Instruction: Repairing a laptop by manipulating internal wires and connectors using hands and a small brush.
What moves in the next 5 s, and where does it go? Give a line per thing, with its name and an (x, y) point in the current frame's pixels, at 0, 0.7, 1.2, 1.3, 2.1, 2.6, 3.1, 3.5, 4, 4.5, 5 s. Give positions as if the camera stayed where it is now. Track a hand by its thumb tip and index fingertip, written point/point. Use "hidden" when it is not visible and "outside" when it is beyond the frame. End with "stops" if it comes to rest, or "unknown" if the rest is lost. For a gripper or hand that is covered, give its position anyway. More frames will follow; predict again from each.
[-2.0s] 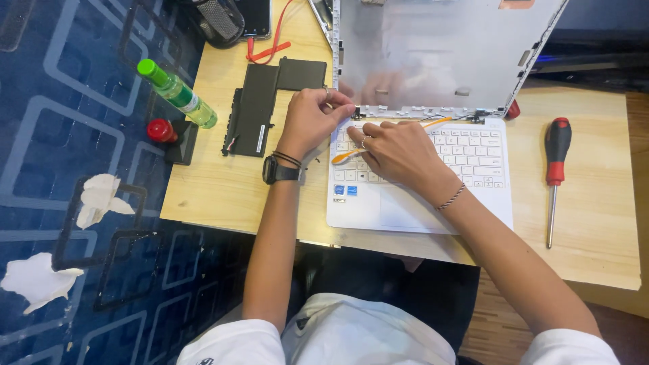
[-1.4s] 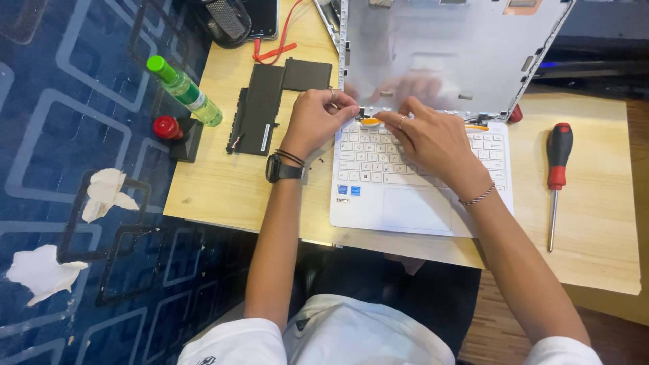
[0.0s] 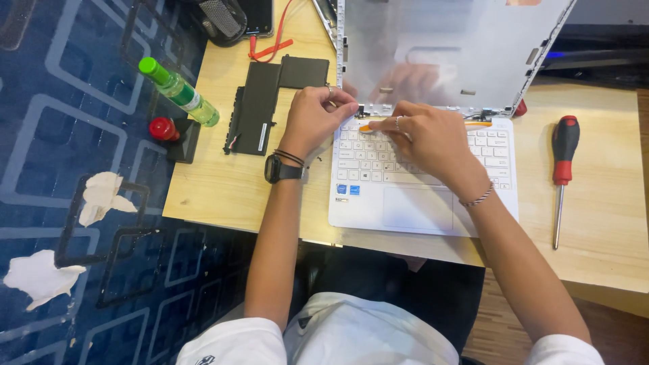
orange and white toothbrush: (422, 125) (418, 124) (425, 122) (423, 125) (421, 122) (427, 124) (406, 131) (401, 133) (405, 139) (430, 115) (423, 120)
thin laptop cable with white connector: (360, 107) (360, 109) (360, 108) (360, 110) (360, 109) (360, 110) (360, 109) (361, 109) (359, 110) (366, 119) (364, 122)
left hand: (353, 112)/(354, 105) (354, 113)/(355, 107) (353, 113)/(356, 107) (353, 113)/(354, 106) (353, 114)/(355, 106) (353, 113)/(354, 106) (353, 112)/(354, 105) (352, 113)/(354, 106) (352, 113)/(355, 107) (356, 122)/(358, 116) (356, 126)/(358, 122)
right hand: (386, 131)/(379, 132) (384, 131)/(373, 132) (389, 128)/(381, 131) (388, 131)/(380, 133) (388, 127)/(379, 129) (394, 128)/(388, 131) (380, 138)/(363, 129) (376, 143)/(357, 131) (379, 150)/(361, 129) (408, 113)/(394, 98) (394, 123)/(385, 114)

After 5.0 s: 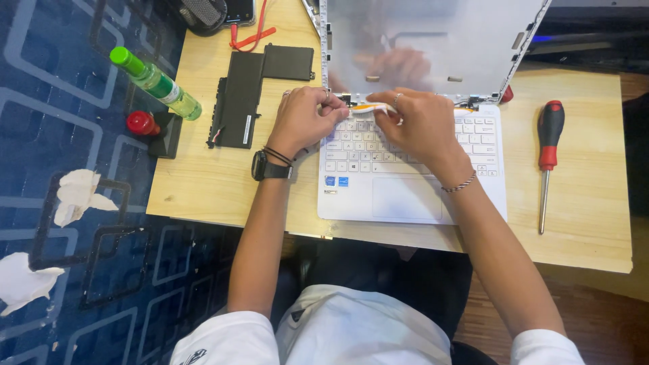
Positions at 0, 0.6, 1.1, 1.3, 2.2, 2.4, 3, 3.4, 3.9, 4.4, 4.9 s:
orange and white toothbrush: (410, 108) (391, 115) (423, 97) (428, 95) (432, 97) (431, 97) (412, 106) (400, 116) (393, 114) stops
left hand: (342, 116)/(344, 112) (340, 117)/(345, 112) (345, 118)/(345, 112) (351, 118)/(345, 112) (339, 124)/(351, 119) (340, 128)/(349, 121) (337, 128)/(341, 127) (334, 95)/(342, 96) (337, 118)/(343, 111) (343, 117)/(349, 106) (330, 113)/(347, 101)
right hand: (380, 112)/(371, 103) (361, 122)/(356, 114) (388, 99)/(384, 86) (399, 90)/(393, 80) (404, 90)/(395, 84) (405, 92)/(394, 84) (382, 110)/(378, 104) (367, 126)/(363, 118) (364, 121)/(364, 113) (366, 118)/(367, 112) (364, 122)/(368, 119)

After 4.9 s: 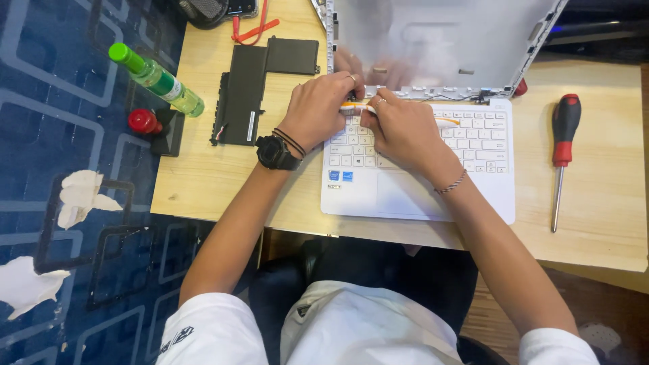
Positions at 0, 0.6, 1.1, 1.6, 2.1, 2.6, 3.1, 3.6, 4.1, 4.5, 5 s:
orange and white toothbrush: (398, 114) (419, 92) (420, 93) (421, 94) (418, 91) (435, 91) (452, 73) (430, 102) (423, 103) (424, 110) (433, 128)
thin laptop cable with white connector: hidden (359, 103) hidden hidden hidden (406, 92) (362, 92) (357, 104) (362, 108) (358, 105) (355, 107)
left hand: (335, 110)/(353, 98) (340, 110)/(356, 111) (327, 129)/(352, 114) (348, 135)/(356, 117) (342, 133)/(354, 112) (404, 98)/(409, 85) (360, 90)/(357, 86) (338, 123)/(351, 109) (342, 125)/(338, 125) (337, 118)/(330, 122) (334, 116)/(335, 117)
right hand: (371, 118)/(374, 115) (390, 87)/(397, 89) (390, 87)/(397, 89) (388, 89)/(397, 86) (389, 91)/(396, 92) (408, 87)/(403, 94) (425, 61)/(412, 63) (401, 90)/(393, 70) (385, 105)/(383, 104) (387, 112)/(391, 111) (392, 119)/(399, 120)

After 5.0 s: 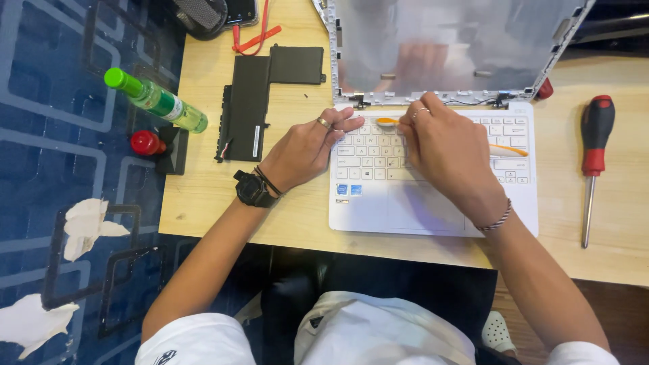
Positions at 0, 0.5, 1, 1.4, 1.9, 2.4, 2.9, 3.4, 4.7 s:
orange and white toothbrush: (450, 137) (425, 134) (435, 153) (432, 157) (425, 142) (438, 148) (435, 132) (447, 119) (457, 113)
right hand: (405, 128)/(413, 128) (387, 118)/(393, 122) (396, 132)/(403, 135) (397, 135)/(404, 138) (388, 123)/(394, 127) (395, 131)/(403, 136) (391, 125)/(398, 128) (403, 113)/(410, 118) (411, 116)/(419, 119)

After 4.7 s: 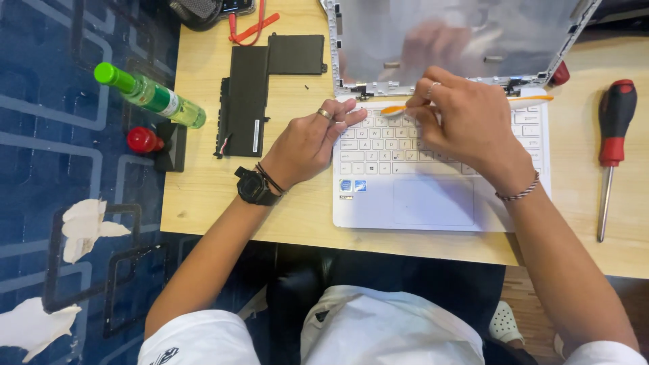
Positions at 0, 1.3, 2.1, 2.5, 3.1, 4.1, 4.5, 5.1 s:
orange and white toothbrush: (464, 103) (429, 82) (421, 83) (414, 95) (414, 102) (435, 96) (430, 94) (426, 104)
thin laptop cable with white connector: (369, 109) (383, 84) (381, 95) (374, 85) (377, 90) (364, 80) (366, 81) (365, 76)
left hand: (349, 122)/(348, 124) (378, 81)/(382, 76) (380, 93)/(380, 88) (366, 82)/(372, 71) (375, 90)/(379, 85) (362, 82)/(368, 72) (365, 83)/(371, 75) (363, 77)/(367, 69)
right hand: (415, 107)/(424, 110) (388, 87)/(395, 76) (388, 94)/(390, 97) (403, 72)/(398, 107) (398, 82)/(398, 112) (430, 77)/(420, 112) (427, 78)/(416, 111) (408, 90)/(410, 116)

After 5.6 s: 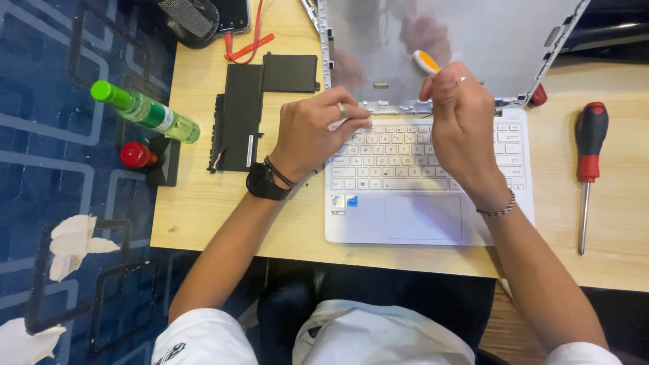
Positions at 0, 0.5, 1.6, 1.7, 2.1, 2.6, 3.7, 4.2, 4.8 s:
orange and white toothbrush: (450, 89) (473, 82) (471, 89) (472, 88) (473, 95) (467, 97) (431, 130) (424, 126) (421, 138)
thin laptop cable with white connector: (370, 118) (371, 124) (374, 125) (374, 125) (372, 127) (373, 128) (354, 119) (360, 127) (372, 129)
left hand: (374, 124)/(367, 118) (372, 132)/(361, 131) (345, 139)/(362, 133) (337, 145)/(366, 132) (338, 143)/(362, 138) (338, 145)/(362, 135) (331, 118)/(345, 122) (343, 126)/(350, 135) (343, 140)/(355, 138)
right hand: (449, 75)/(423, 101) (487, 59)/(441, 96) (480, 63)/(437, 99) (481, 64)/(438, 100) (480, 65)/(440, 99) (470, 66)/(435, 100) (391, 140)/(387, 129) (388, 135)/(387, 123) (391, 142)/(386, 137)

